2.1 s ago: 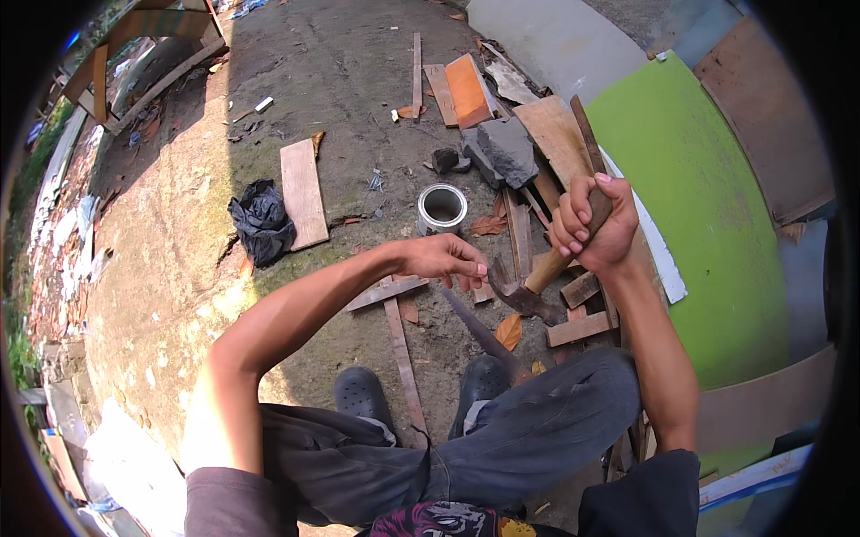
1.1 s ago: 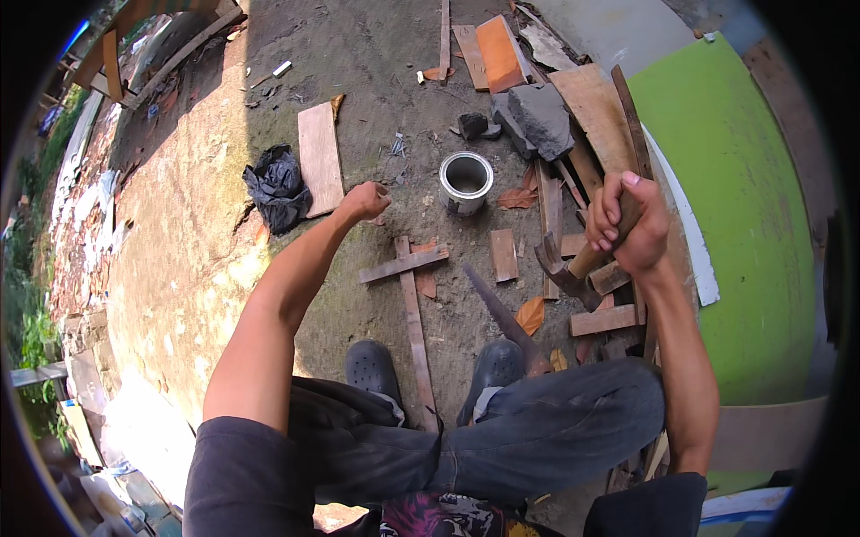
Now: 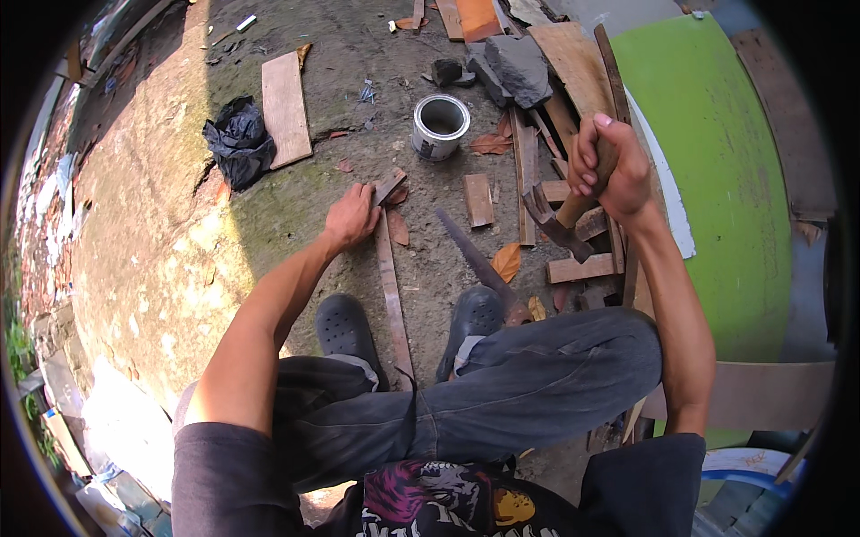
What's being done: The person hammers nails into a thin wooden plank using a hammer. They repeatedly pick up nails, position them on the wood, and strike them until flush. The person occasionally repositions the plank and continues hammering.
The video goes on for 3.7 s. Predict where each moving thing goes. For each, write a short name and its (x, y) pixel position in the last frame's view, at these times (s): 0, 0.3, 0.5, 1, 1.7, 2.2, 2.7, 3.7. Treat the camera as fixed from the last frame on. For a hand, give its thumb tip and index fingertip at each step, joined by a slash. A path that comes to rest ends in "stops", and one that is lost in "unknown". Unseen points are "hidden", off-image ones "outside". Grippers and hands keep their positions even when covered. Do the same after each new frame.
claw hammer with wooden handle: (575, 205) (565, 211) (563, 210) (589, 207) (609, 211) (668, 333) (656, 359) (497, 156)
short wooden slat: (372, 200) (331, 195) (330, 204) stops
long thin wooden plank: (392, 295) (392, 295) (389, 284) (373, 216) (458, 147) (548, 216) (553, 244) (543, 257)
left hand: (377, 212)/(371, 191) (361, 198)/(339, 196) (404, 241)/(371, 242) (359, 130)/(363, 143) (386, 39)/(415, 51) (542, 142)/(531, 153) (550, 194)/(536, 199) (370, 164)/(361, 175)
right hand: (599, 116)/(595, 160) (582, 119)/(583, 167) (579, 117)/(580, 167) (600, 115)/(596, 159) (614, 133)/(615, 170) (696, 280)/(681, 312) (685, 312)/(671, 339) (500, 112)/(494, 131)

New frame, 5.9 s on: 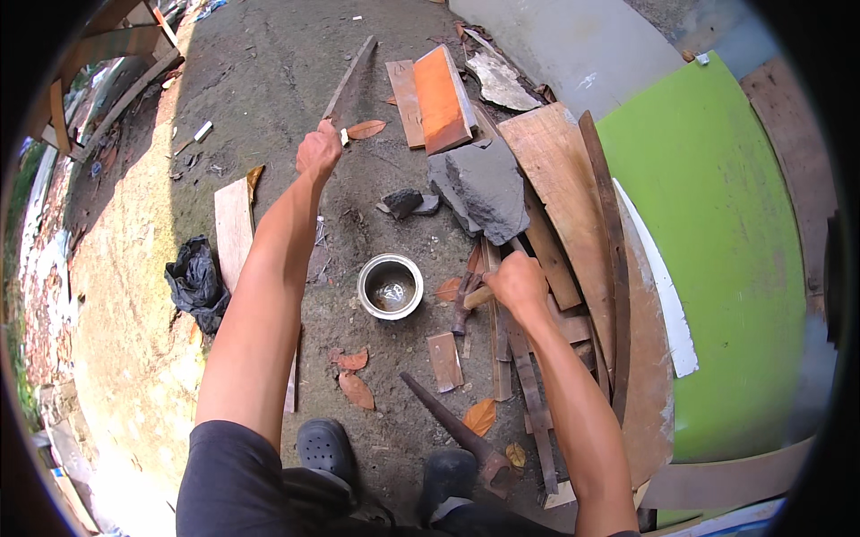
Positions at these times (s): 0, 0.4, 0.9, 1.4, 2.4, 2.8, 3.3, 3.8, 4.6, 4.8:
claw hammer with wooden handle: (480, 295) (468, 291) (442, 284) (462, 289) (453, 311) (440, 349) (418, 372) (422, 363) (400, 368) (392, 354)
short wooden slat: (293, 369) (293, 369) (293, 369) (293, 369) (293, 369) (293, 369) (286, 361) (372, 403) (361, 403) (362, 404)
long thin wooden plank: (343, 86) (259, 111) (207, 263) (314, 328) (358, 330) (372, 340) (366, 334) stops
left hand: (321, 121)/(318, 141) (206, 114)/(206, 148) (120, 284)/(135, 314) (315, 426)/(296, 437) (389, 392)/(374, 388) (405, 393)/(389, 392) (303, 355)/(286, 352) (381, 402)/(371, 379) (385, 399)/(369, 383) (385, 405)/(371, 388)
right hand: (498, 275)/(504, 276) (482, 255)/(484, 255) (418, 259)/(422, 250) (457, 258)/(462, 249) (456, 321)/(458, 302) (448, 350)/(461, 326) (420, 371)/(433, 352) (414, 342)/(424, 339) (354, 279)/(377, 311) (351, 273)/(370, 304)

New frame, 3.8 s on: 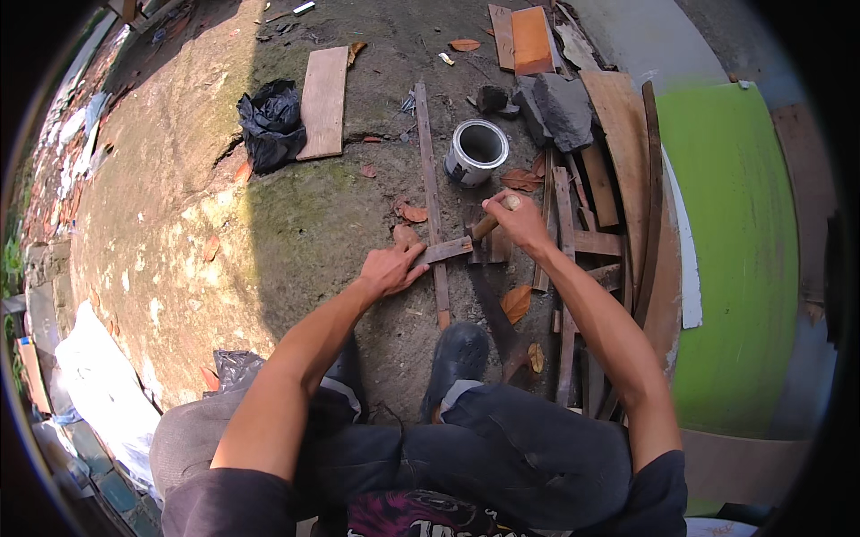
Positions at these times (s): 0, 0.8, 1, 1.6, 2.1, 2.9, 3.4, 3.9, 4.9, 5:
claw hammer with wooden handle: (485, 226) (472, 217) (458, 213) (458, 211) (453, 214) (455, 211) (446, 216) (444, 220) (422, 218) (428, 213)
short wooden slat: (427, 255) (416, 254) (413, 259) (419, 257) (417, 255) (424, 252) (421, 254) (421, 254) (403, 257) (414, 255)
left hand: (425, 268)/(419, 246) (431, 265)/(416, 250) (426, 274)/(416, 256) (421, 269)/(416, 250) (433, 267)/(410, 256) (423, 263)/(411, 254) (410, 268)/(407, 267) (410, 269)/(405, 265) (412, 262)/(412, 246) (412, 268)/(410, 250)
right hand: (486, 201)/(491, 206) (458, 124)/(466, 160) (443, 130)/(451, 162) (463, 129)/(468, 163) (453, 143)/(459, 164) (449, 139)/(457, 156) (441, 152)/(449, 165) (437, 158)/(445, 176) (406, 155)/(414, 171) (416, 154)/(422, 167)

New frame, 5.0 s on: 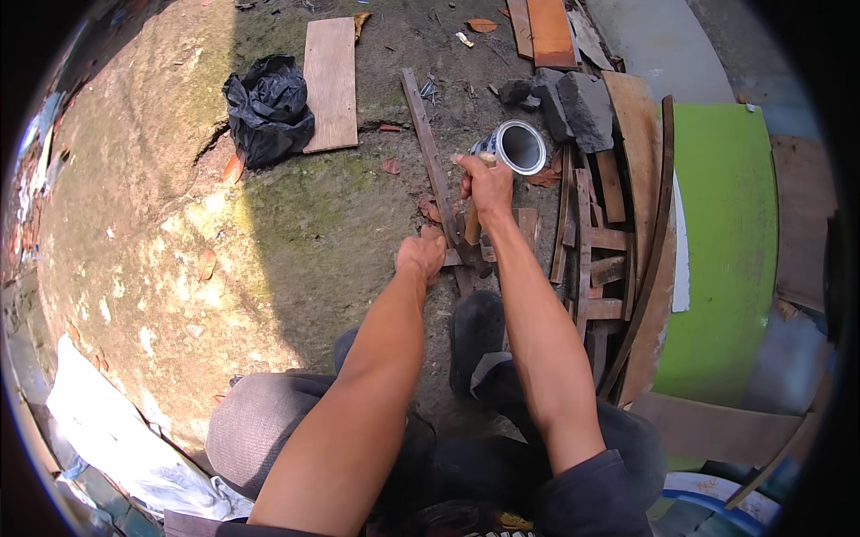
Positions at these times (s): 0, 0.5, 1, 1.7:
left hand: (436, 267)/(431, 248) (439, 272)/(431, 273) (441, 132)/(408, 109) (429, 124)/(401, 104)
right hand: (460, 158)/(466, 173) (477, 160)/(484, 176) (489, 155)/(487, 176) (490, 165)/(490, 190)

